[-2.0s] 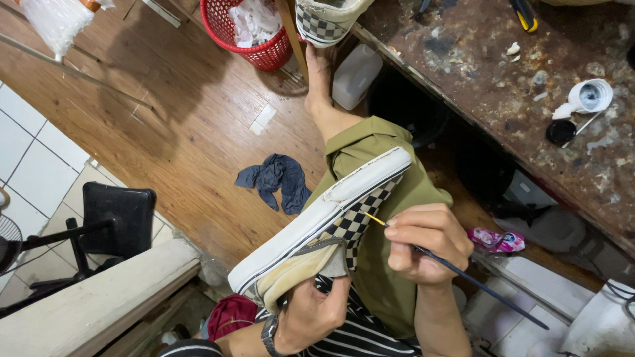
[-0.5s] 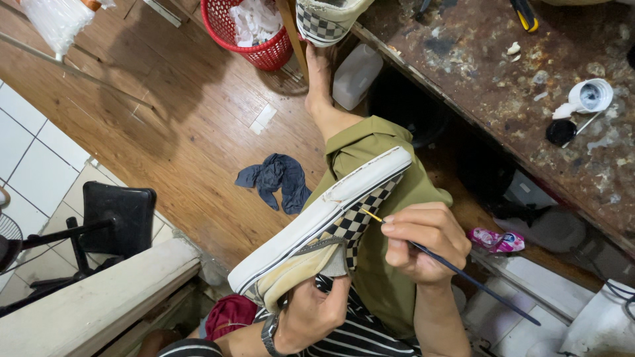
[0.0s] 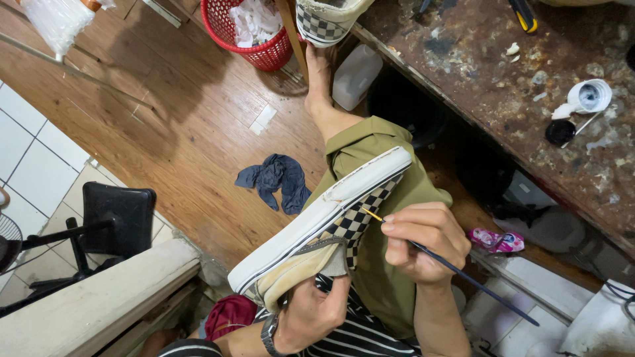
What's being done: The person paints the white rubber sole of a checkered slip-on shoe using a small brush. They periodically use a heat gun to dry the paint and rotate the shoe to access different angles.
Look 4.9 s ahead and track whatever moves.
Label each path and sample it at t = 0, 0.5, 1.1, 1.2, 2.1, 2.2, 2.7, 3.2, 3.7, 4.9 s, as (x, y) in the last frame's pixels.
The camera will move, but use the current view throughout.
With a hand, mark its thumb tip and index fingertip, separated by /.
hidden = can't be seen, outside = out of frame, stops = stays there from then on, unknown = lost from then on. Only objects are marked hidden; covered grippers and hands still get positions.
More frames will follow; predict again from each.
checkered slip-on shoe: (319, 230) (320, 230) (320, 230) (320, 230) (320, 230) (320, 230) (320, 229) (315, 216) (287, 173) (370, 257)
thin dark blue paintbrush: (450, 267) (454, 267) (457, 269) (458, 269) (461, 268) (461, 268) (461, 267) (504, 248) (553, 279) hidden
left hand: (323, 257)/(337, 253) (323, 256)/(337, 252) (320, 258)/(337, 255) (324, 257)/(334, 255) (326, 258)/(328, 259) (327, 258)/(330, 257) (325, 258)/(328, 259) (339, 259)/(344, 234) (285, 220)/(315, 185) (362, 274)/(362, 269)
right hand: (395, 232)/(389, 234) (399, 233)/(392, 233) (400, 230)/(394, 235) (401, 231)/(393, 235) (403, 232)/(397, 234) (404, 232)/(397, 234) (402, 231)/(395, 234) (475, 233)/(473, 234) (534, 265)/(537, 257) outside

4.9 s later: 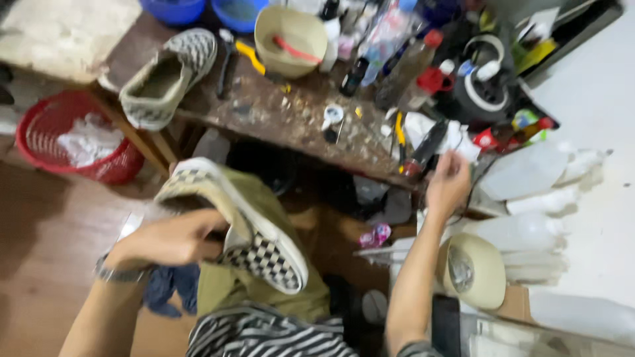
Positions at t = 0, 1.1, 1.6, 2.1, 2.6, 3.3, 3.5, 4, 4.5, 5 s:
checkered slip-on shoe: (238, 226) (300, 223) (307, 225) (309, 229) (311, 228) stops
thin dark blue paintbrush: hidden (489, 224) (459, 242) (451, 250) (445, 249) (441, 248) (438, 246) (439, 248) (430, 244) (431, 245)
black heat gun with red nozzle: (427, 150) (459, 202) (438, 217) (434, 222) (429, 220) (426, 219) stops
left hand: (236, 238)/(237, 239) (285, 228)/(288, 230) (296, 226)/(297, 227) (299, 230)/(299, 227) (299, 229)/(299, 227) (300, 225)/(298, 218) (300, 223)/(298, 215) (300, 222)/(299, 218) stops
right hand: (443, 156)/(450, 158) (474, 204)/(483, 169) (455, 228)/(479, 199) (443, 234)/(473, 207) (435, 233)/(470, 204) (431, 234)/(470, 203) (429, 231)/(468, 201) (428, 232)/(468, 202) (421, 230)/(467, 202) (422, 232)/(469, 203)

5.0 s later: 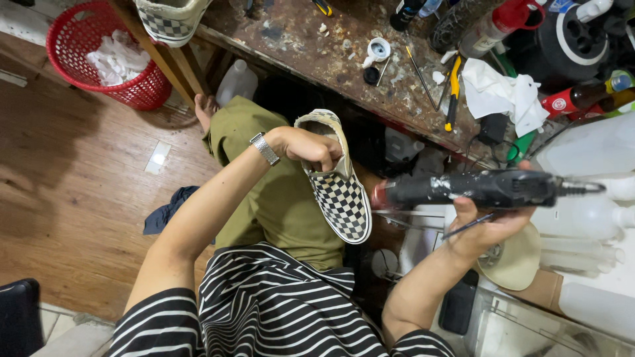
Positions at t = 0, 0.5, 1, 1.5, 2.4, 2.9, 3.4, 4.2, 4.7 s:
checkered slip-on shoe: (335, 178) (335, 180) (335, 180) (335, 180) (334, 177) (325, 165) (289, 153) (248, 146) (257, 138)
thin dark blue paintbrush: (473, 222) (474, 226) (480, 226) (487, 231) (478, 218) (525, 149) (506, 96) (491, 163) (407, 188)
black heat gun with red nozzle: (468, 190) (469, 192) (472, 190) (475, 195) (469, 185) (495, 140) (491, 114) (477, 114) (477, 114)
left hand: (326, 177)/(325, 174) (324, 177)/(324, 171) (324, 179)/(322, 173) (323, 179)/(320, 171) (323, 176)/(322, 167) (304, 172)/(301, 159) (286, 178)/(300, 153) (259, 175)/(257, 143) (273, 184)/(265, 157)
right hand: (466, 206)/(533, 180) (466, 207)/(535, 181) (476, 213)/(535, 178) (482, 219)/(542, 182) (470, 207)/(540, 176) (521, 123)/(547, 113) (499, 91)/(534, 89) (498, 135)/(513, 128) (403, 169)/(409, 160)

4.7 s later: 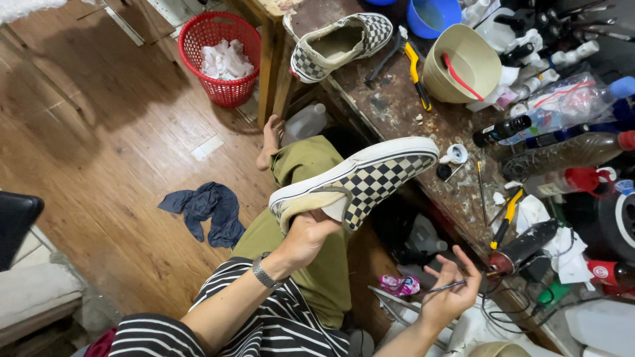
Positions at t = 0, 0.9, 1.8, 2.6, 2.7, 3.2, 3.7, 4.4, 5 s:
checkered slip-on shoe: (352, 184) (357, 189) (335, 192) (281, 178) (280, 178) (286, 179) (292, 183) (298, 194) (297, 197)
thin dark blue paintbrush: (451, 286) (447, 290) (469, 303) (511, 193) (504, 191) (499, 187) (494, 201) (424, 244) (418, 251)
left hand: (347, 228)/(351, 203) (342, 221)/(348, 207) (329, 233)/(335, 213) (288, 222)/(278, 195) (287, 224)/(274, 195) (289, 223)/(279, 196) (293, 222)/(294, 204) (302, 230)/(310, 220) (305, 231)/(308, 217)
right hand: (455, 266)/(461, 260) (452, 270)/(457, 263) (485, 301)/(483, 268) (478, 186)/(483, 181) (475, 186)/(483, 182) (470, 184)/(478, 180) (486, 198)/(488, 201) (406, 226)/(408, 222) (392, 226)/(387, 225)

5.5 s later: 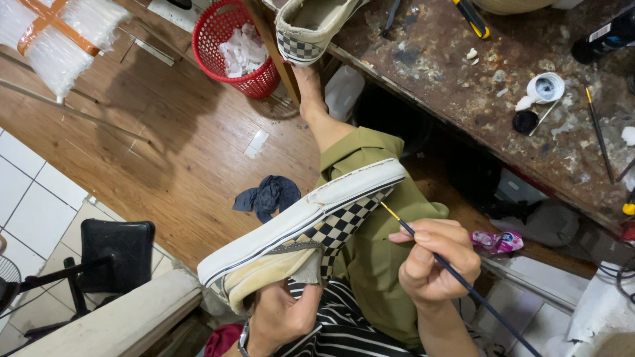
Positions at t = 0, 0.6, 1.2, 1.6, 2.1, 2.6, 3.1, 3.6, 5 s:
right hand: (429, 242)/(429, 246) (425, 247)/(426, 244) stops

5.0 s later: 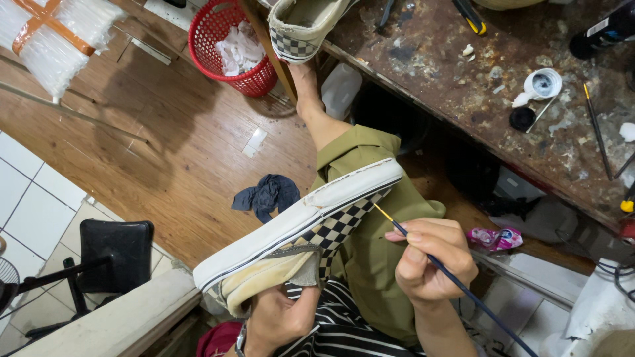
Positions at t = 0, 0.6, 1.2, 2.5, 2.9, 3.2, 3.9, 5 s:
checkered slip-on shoe: (299, 231) (298, 231) (297, 231) (312, 190) (324, 189) (324, 189) (312, 197) (312, 197)
thin dark blue paintbrush: (458, 283) (459, 283) (455, 282) (620, 149) (608, 143) (612, 142) (460, 193) (419, 236)
left hand: (315, 275)/(320, 253) (316, 276)/(317, 253) (316, 274)/(324, 258) (287, 211)/(284, 192) (304, 201)/(301, 179) (301, 198)/(300, 178) (309, 185)/(317, 185) (318, 178)/(323, 179)
right hand: (418, 251)/(422, 247) (419, 247)/(422, 246) (418, 247)/(420, 245) (570, 142)/(564, 140) (562, 138)/(557, 135) (563, 137)/(559, 134) (399, 221)/(427, 198) (352, 260)/(384, 238)

